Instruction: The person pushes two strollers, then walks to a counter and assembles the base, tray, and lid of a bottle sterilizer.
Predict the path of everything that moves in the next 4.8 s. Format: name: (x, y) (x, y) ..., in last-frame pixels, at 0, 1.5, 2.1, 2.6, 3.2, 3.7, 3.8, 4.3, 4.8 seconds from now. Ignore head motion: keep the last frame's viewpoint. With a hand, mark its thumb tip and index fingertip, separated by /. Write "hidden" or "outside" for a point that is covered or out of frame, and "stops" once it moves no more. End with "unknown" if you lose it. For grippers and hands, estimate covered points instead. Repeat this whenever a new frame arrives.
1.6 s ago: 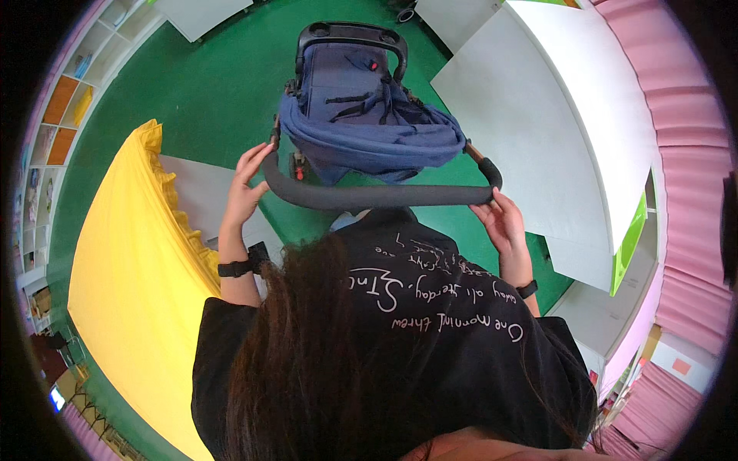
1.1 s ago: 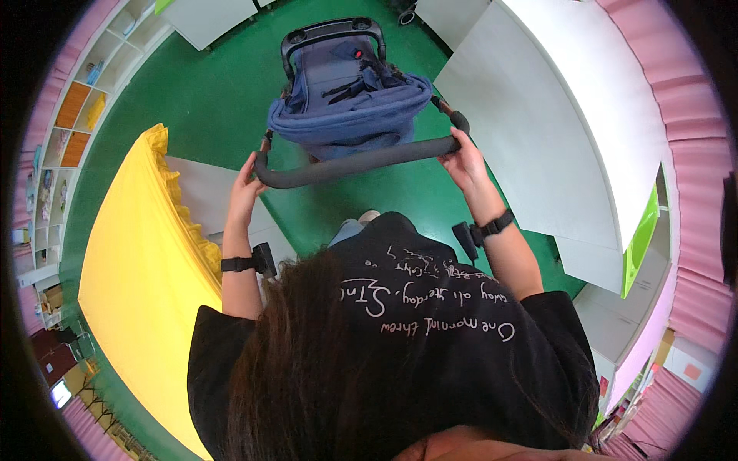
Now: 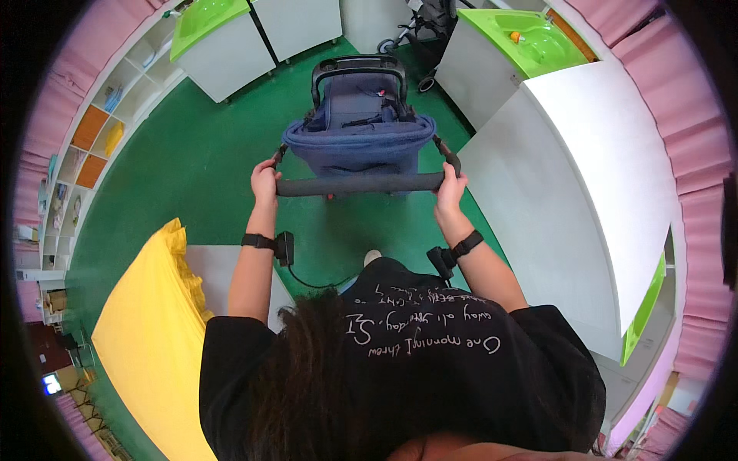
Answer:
navy blue stroller: (360, 122) (359, 63) (377, 60) (400, 59) (403, 60) (395, 52) stops
left hand: (273, 170)/(274, 159) (289, 65)/(292, 61) (333, 56)/(333, 56) (396, 52)/(388, 54) (419, 69)/(402, 60) (380, 93)/(367, 91) (354, 130)/(345, 132) (332, 289)/(335, 294) (326, 272)/(330, 275)
right hand: (446, 161)/(454, 168) (432, 45)/(444, 53) (464, 33)/(470, 38) (493, 33)/(494, 34) (502, 44)/(503, 46) (508, 49)/(498, 51) (492, 58)/(484, 61) (361, 122)/(367, 124) (292, 125)/(295, 127)

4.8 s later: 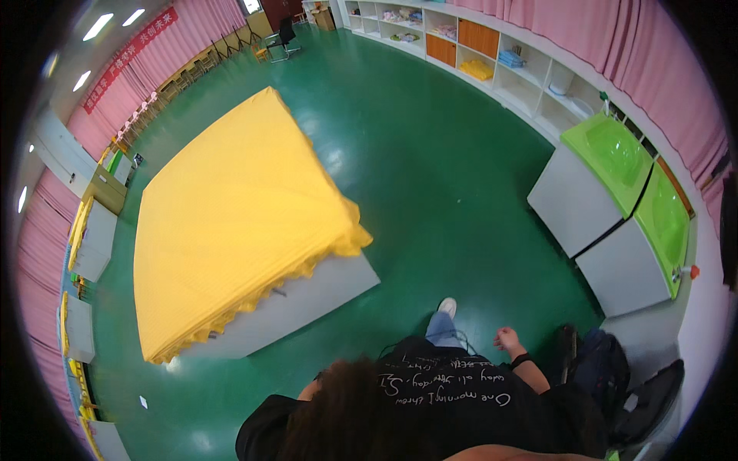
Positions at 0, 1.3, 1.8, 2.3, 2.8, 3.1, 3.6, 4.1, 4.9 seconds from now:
left hand: (347, 373)/(345, 375) (403, 176)/(401, 180) (408, 137)/(406, 140) (391, 128)/(389, 132) (383, 96)/(382, 99) (370, 87)/(369, 91) (355, 79)/(356, 83) (329, 81)/(330, 84) (290, 88)/(291, 89)
right hand: (496, 331)/(495, 332) (487, 161)/(488, 165) (487, 123)/(487, 125) (449, 90)/(450, 93) (423, 73)/(423, 75) (411, 62)/(411, 62) (382, 66)/(383, 67) (346, 56)/(347, 57) (283, 74)/(284, 76)

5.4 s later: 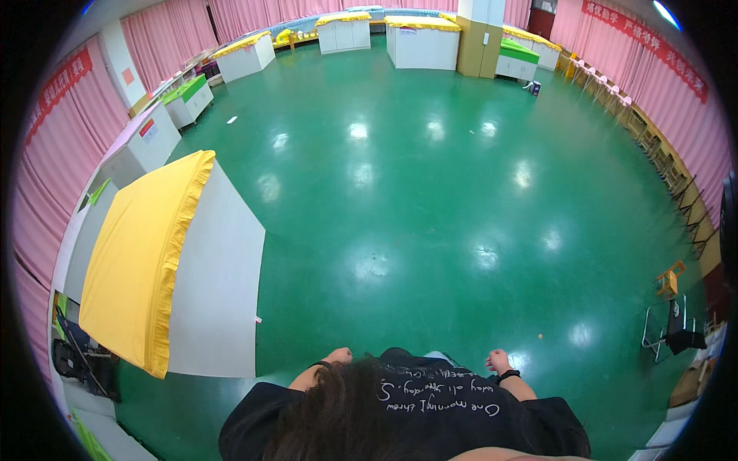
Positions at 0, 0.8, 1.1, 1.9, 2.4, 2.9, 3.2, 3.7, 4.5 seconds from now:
left hand: (351, 359)/(350, 358) (372, 262)/(371, 266) (361, 232)/(359, 237) (360, 160)/(360, 164) (351, 140)/(351, 145) (340, 112)/(339, 116) (332, 106)/(331, 109) (315, 99)/(315, 101) (287, 87)/(287, 89)
right hand: (489, 356)/(488, 356) (450, 223)/(450, 225) (452, 198)/(453, 202) (442, 139)/(442, 142) (400, 110)/(402, 113) (387, 94)/(389, 96) (377, 84)/(377, 86) (345, 77)/(346, 79) (321, 69)/(322, 71)

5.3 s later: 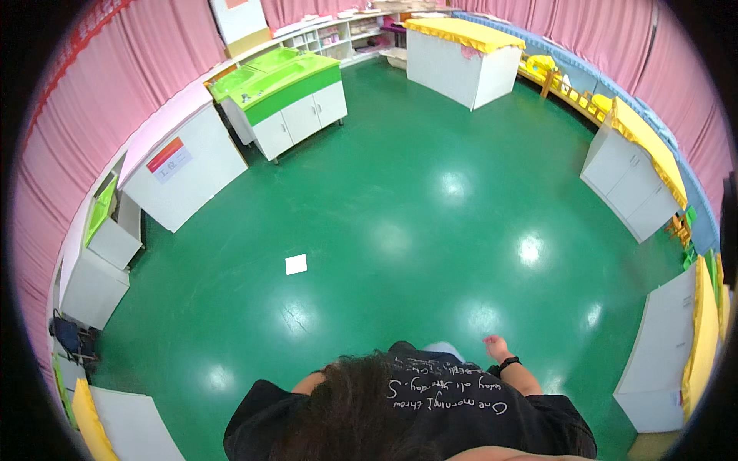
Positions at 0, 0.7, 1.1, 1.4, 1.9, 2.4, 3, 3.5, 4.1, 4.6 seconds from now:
left hand: (343, 367)/(343, 365) (393, 240)/(390, 241) (381, 212)/(379, 217) (385, 169)/(383, 173) (392, 131)/(390, 134) (377, 113)/(375, 116) (371, 90)/(369, 92) (361, 77)/(361, 79) (341, 69)/(340, 71) (347, 54)/(346, 56)
right hand: (487, 348)/(483, 346) (486, 229)/(482, 226) (477, 190)/(477, 193) (469, 152)/(468, 154) (465, 122)/(464, 125) (438, 93)/(439, 96) (423, 74)/(424, 77) (390, 60)/(391, 62) (388, 54)/(390, 56) (380, 44)/(381, 46)

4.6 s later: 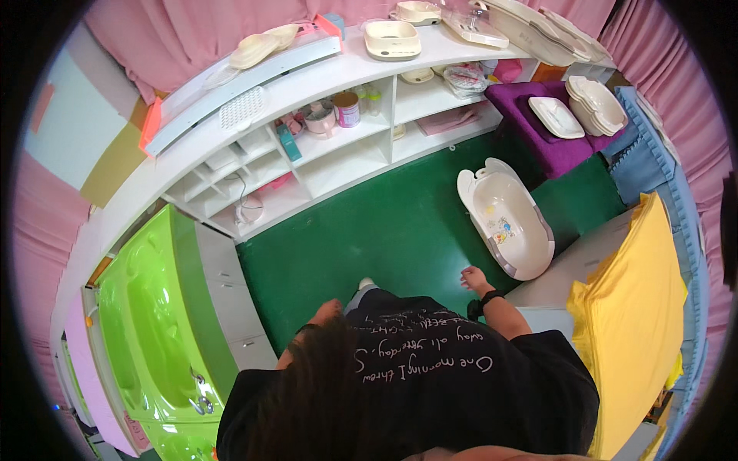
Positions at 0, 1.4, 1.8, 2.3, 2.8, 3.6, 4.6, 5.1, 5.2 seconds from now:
cream sterilizer lid with round cup: (254, 51) (254, 51) (254, 51) (254, 51) (254, 51) (254, 51) (251, 57) (245, 57) (240, 59)
left hand: (341, 308)/(339, 309) (392, 32)/(392, 34) (392, 27)/(383, 22) (390, 28)/(387, 30) (392, 19)/(387, 18) (248, 74)/(240, 84) (241, 66)/(244, 74) (230, 65)/(228, 69) (225, 68)/(224, 73)
right hand: (462, 274)/(461, 275) (481, 120)/(480, 121) (497, 90)/(495, 90) (490, 67)/(487, 67) (476, 56)/(474, 56) (422, 29)/(420, 29) (289, 44)/(288, 52) (290, 43)/(286, 46) (295, 40)/(292, 43)

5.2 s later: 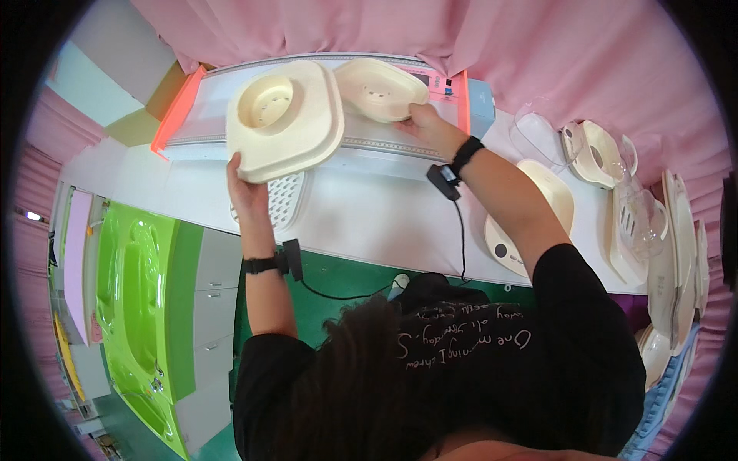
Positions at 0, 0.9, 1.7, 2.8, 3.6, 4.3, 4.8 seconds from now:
cream sterilizer lid with round cup: (283, 119) (343, 138) (370, 123) (369, 130) (377, 131) stops
shallow cream sterilizer tray: (378, 90) (554, 165) (542, 205) (537, 205) (539, 207) (542, 207) hidden
white perforated rack: (263, 115) (263, 115) (263, 115) (263, 115) (265, 118) (487, 157) (565, 218)
left hand: (236, 154)/(244, 144) (285, 156)/(292, 147) (313, 126)/(315, 121) (301, 143)/(318, 157) (237, 140)/(245, 146) (430, 110)/(428, 109) (520, 157)/(516, 159)
right hand: (403, 107)/(397, 105) (582, 203)/(574, 194) (572, 234)/(569, 229) (566, 236)/(567, 230) (568, 238)/(568, 232) (592, 220)/(586, 216) (592, 214)/(582, 215)

